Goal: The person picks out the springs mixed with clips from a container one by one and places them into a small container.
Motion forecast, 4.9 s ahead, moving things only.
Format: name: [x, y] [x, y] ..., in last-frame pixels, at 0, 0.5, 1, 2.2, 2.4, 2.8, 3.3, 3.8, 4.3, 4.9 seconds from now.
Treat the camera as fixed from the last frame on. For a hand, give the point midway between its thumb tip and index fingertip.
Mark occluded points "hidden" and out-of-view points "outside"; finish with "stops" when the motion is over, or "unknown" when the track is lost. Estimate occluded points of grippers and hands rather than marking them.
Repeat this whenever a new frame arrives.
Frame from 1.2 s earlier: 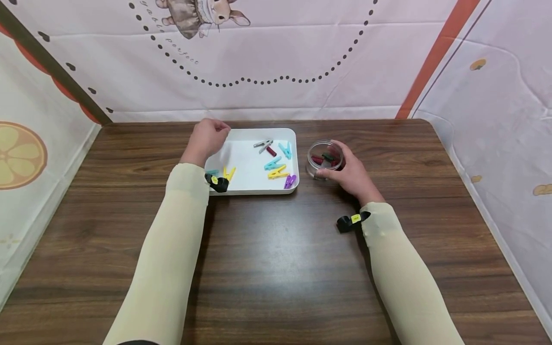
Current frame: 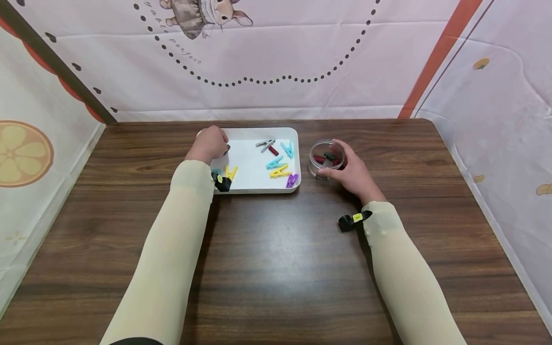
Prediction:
brown spring: [227, 149] [229, 150] hidden [239, 135] [242, 134] [245, 131] [250, 130] [257, 131] [263, 131] [271, 134]
left hand: [222, 145] [223, 150] [220, 152] [235, 137] [239, 135] [243, 133] [249, 132] [256, 133] [262, 134] [270, 137]

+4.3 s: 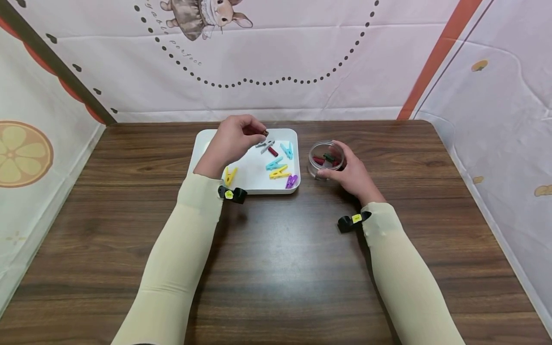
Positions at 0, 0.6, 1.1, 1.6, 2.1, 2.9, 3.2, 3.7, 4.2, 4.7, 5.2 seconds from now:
brown spring: [263, 132] [271, 134] [279, 137] [285, 141] [293, 145] [302, 147] [307, 149] [313, 151] [318, 153] [322, 154] hidden
left hand: [261, 135] [269, 138] [276, 141] [283, 143] [292, 148] [301, 149] [305, 151] [310, 150] [313, 154] [315, 154] [313, 150]

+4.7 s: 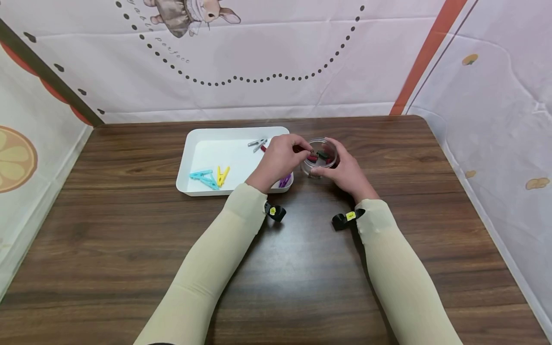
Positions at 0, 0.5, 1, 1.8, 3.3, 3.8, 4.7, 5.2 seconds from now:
left hand: [307, 152] [304, 149] [297, 142] [280, 127] [266, 142] [267, 147] [259, 150] [258, 146]

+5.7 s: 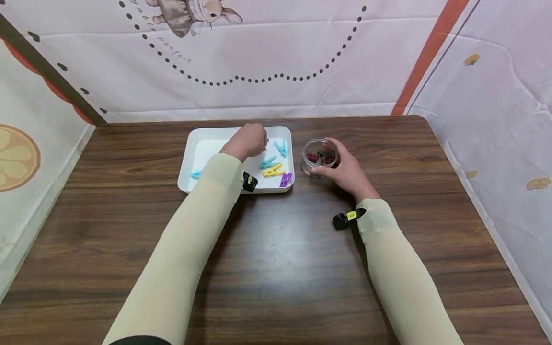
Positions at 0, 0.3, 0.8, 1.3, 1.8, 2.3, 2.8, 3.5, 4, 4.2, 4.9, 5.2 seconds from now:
dark red spring: [265, 149] [269, 145] [273, 136] [277, 135] [283, 132] [288, 134] [297, 142] [302, 146] [305, 150] [306, 150] [310, 152] [310, 153]
left hand: [260, 146] [264, 143] [267, 136] [274, 135] [280, 134] [287, 137] [293, 144] [301, 146] [303, 151] stops

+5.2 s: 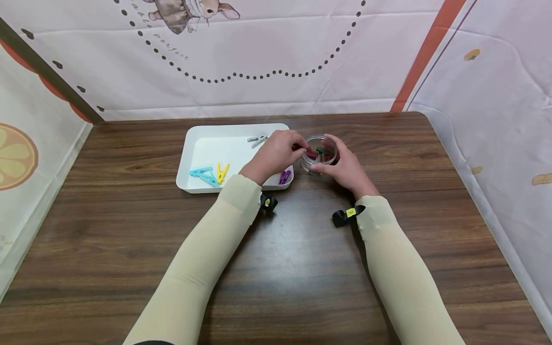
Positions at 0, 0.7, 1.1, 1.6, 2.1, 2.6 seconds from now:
left hand: [303, 150] [304, 147] [302, 149] [300, 148] [288, 142] [269, 135]

